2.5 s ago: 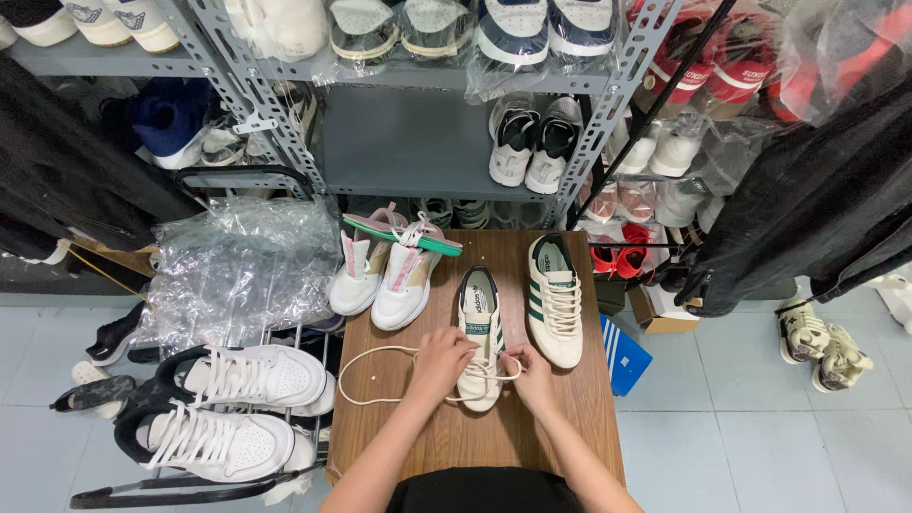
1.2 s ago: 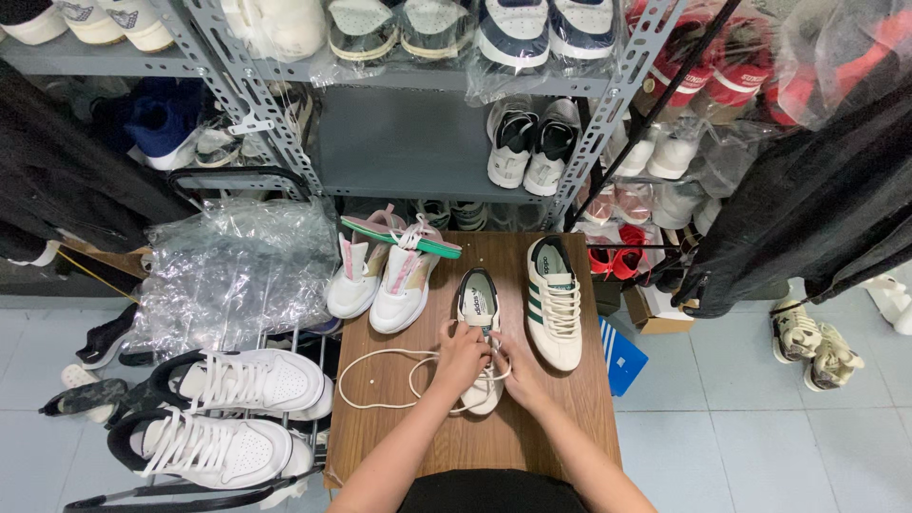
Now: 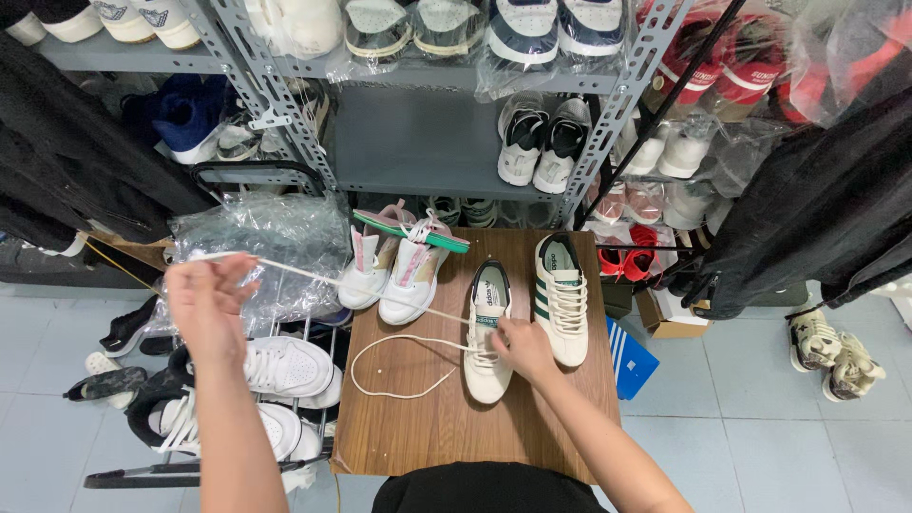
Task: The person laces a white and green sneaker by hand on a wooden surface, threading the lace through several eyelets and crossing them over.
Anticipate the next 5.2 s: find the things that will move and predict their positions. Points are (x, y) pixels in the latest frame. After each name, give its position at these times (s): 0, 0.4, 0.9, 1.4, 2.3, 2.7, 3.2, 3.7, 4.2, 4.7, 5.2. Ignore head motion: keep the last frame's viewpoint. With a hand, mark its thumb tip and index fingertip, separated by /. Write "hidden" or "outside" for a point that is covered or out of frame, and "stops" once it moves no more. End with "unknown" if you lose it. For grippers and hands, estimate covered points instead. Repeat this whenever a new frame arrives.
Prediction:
white shoelace: (475, 346) (488, 355) (483, 355) (477, 349) (480, 353) (478, 358) (474, 358) (478, 357) (490, 357) (505, 349) (508, 349)
left hand: (207, 268)/(212, 272) (438, 362)/(434, 331) (374, 320)/(363, 316) (363, 317)/(355, 308) (452, 341)/(452, 336) (464, 346)/(452, 344) (469, 349)/(457, 351) (469, 347)/(467, 344) (476, 350)/(461, 341) (475, 351)/(464, 337) (488, 386)/(476, 338)
right hand: (494, 335)/(502, 330) (634, 301)/(619, 314) (589, 363)/(595, 376) (488, 357)/(491, 369) (463, 443)/(461, 436) (495, 359)/(493, 352) (482, 353)/(479, 344) (482, 355)/(478, 345) (523, 348)/(527, 347) (821, 352)/(813, 343) (571, 339)/(575, 324)

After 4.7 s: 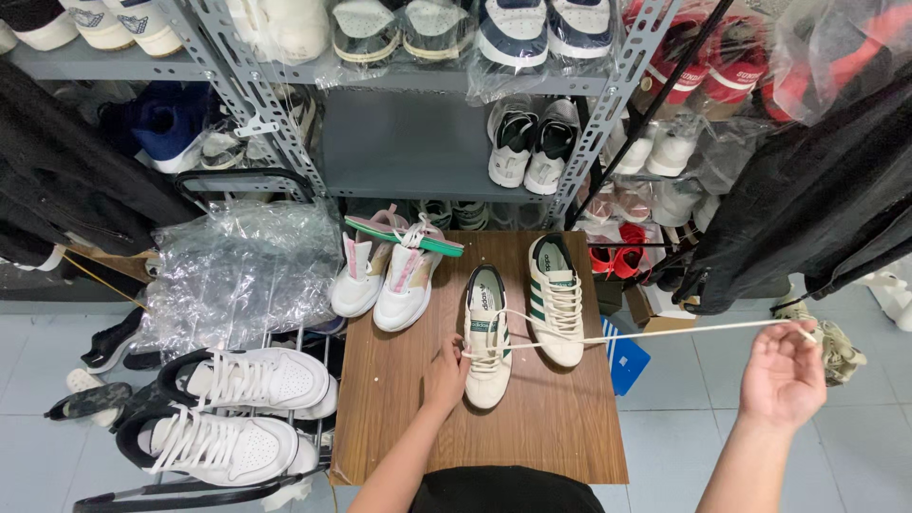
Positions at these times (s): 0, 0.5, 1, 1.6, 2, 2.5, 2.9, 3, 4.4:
white shoelace: (499, 351) (502, 350) (496, 351) (500, 357) (485, 355) (485, 353) (490, 352) (488, 355) (481, 364)
left hand: (468, 354)/(457, 340) (483, 389)/(469, 341) (482, 395)/(473, 342) (497, 341)/(489, 335) (393, 325)/(401, 330) (292, 333)/(246, 312) (505, 338)/(521, 347) (511, 336)/(526, 352) (464, 361)/(464, 350)
right hand: (807, 342)/(800, 334) (564, 338)/(568, 323) (522, 341)/(525, 346) (509, 382)/(512, 395) (519, 382)/(522, 393) (572, 356)/(582, 368) (567, 365)/(557, 352) (569, 360)/(560, 343) (514, 346)/(516, 337)

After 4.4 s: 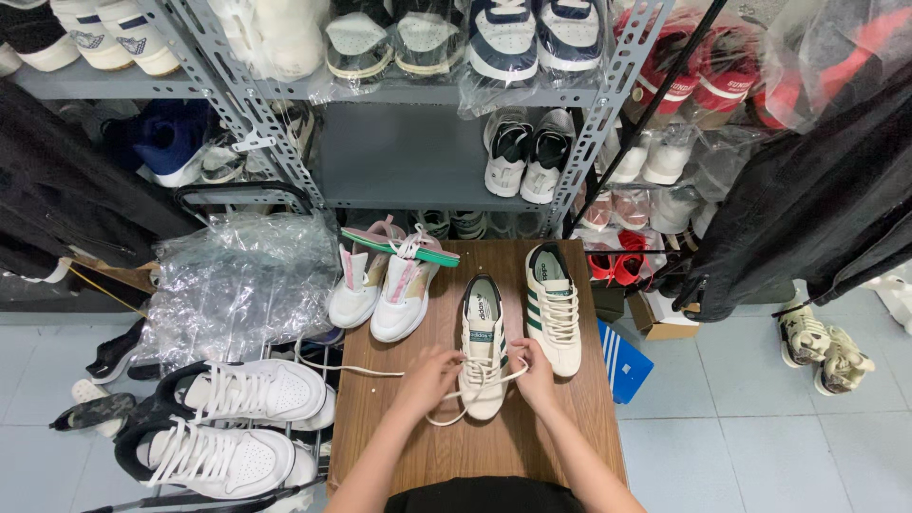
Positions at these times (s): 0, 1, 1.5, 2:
left hand: (459, 370)/(460, 359) (462, 342)/(463, 342) (219, 328)/(214, 340) (255, 328)/(250, 334)
right hand: (511, 354)/(514, 345) (508, 356)/(501, 342) (507, 364)/(506, 343) (492, 343)/(496, 337)

